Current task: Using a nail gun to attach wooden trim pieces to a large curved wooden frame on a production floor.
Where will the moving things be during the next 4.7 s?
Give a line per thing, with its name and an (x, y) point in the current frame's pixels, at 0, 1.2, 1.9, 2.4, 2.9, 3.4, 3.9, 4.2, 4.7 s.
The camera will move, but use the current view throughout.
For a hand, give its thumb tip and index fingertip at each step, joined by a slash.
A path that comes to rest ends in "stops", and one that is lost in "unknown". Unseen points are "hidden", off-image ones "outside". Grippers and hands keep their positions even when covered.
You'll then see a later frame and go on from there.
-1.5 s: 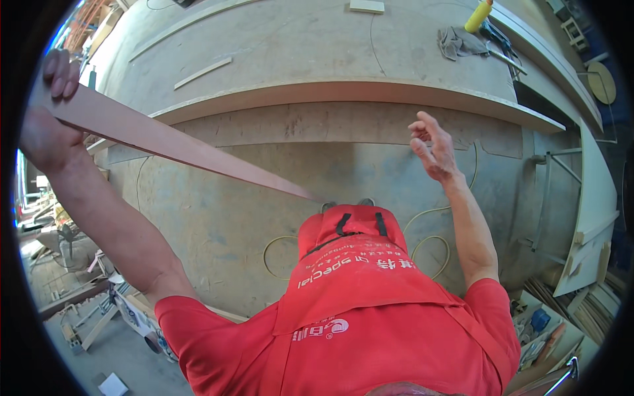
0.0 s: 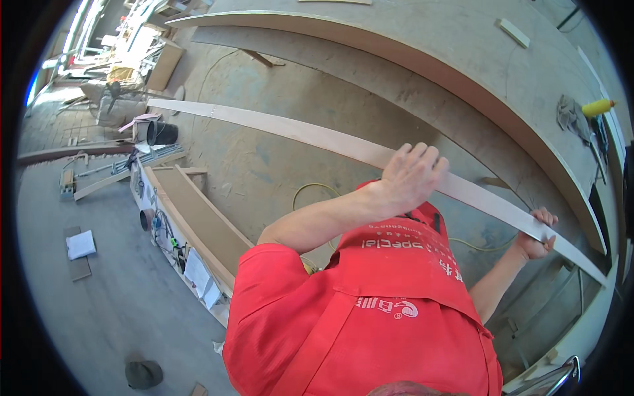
long thin wooden trim strip: (376, 155) (482, 184) (532, 171) (540, 114) (508, 103) (507, 108) stops
long wooden frame panel with raised edge: (436, 71) (436, 71) (436, 71) (436, 71) (436, 71) (436, 71) (539, 104) (546, 126) (519, 61)
left hand: (429, 174)/(431, 172) (442, 171)/(446, 160) (394, 92)/(393, 79) (384, 18)/(382, 12) (369, 20)/(370, 15) (380, 21)/(381, 13) (483, 71)/(490, 66) (490, 83)/(496, 79) (478, 53)/(484, 47)
right hand: (556, 241)/(555, 225) (534, 219)/(532, 203) (575, 214)/(573, 204) (574, 125)/(572, 121) (542, 87)/(537, 89) (531, 71)/(530, 74) (548, 122)/(554, 114) (560, 142)/(559, 143) (574, 116)/(574, 112)

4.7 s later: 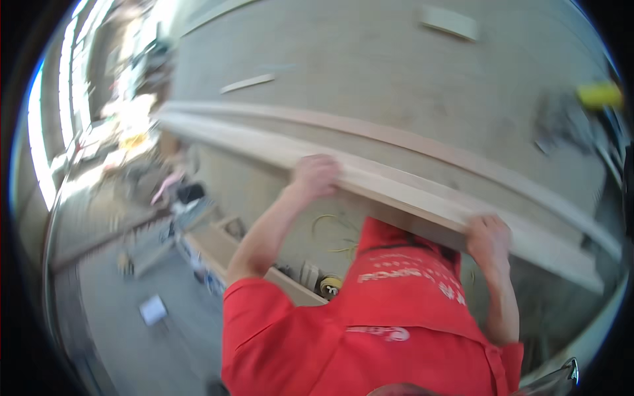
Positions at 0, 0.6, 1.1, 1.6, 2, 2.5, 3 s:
long wooden frame panel with raised edge: (374, 182) (355, 182) (238, 107) stops
left hand: (327, 185)/(334, 173) (302, 219)/(301, 207) (256, 246)/(242, 239) (279, 274)/(281, 274) (269, 269)/(273, 268) (251, 268)/(255, 268) (232, 272)/(236, 272)
right hand: (474, 231)/(474, 227) (431, 270)/(437, 258) (289, 261)/(279, 247) (240, 254)/(230, 242) (215, 248)/(213, 237) (206, 251)/(206, 244) (203, 257)/(204, 252)

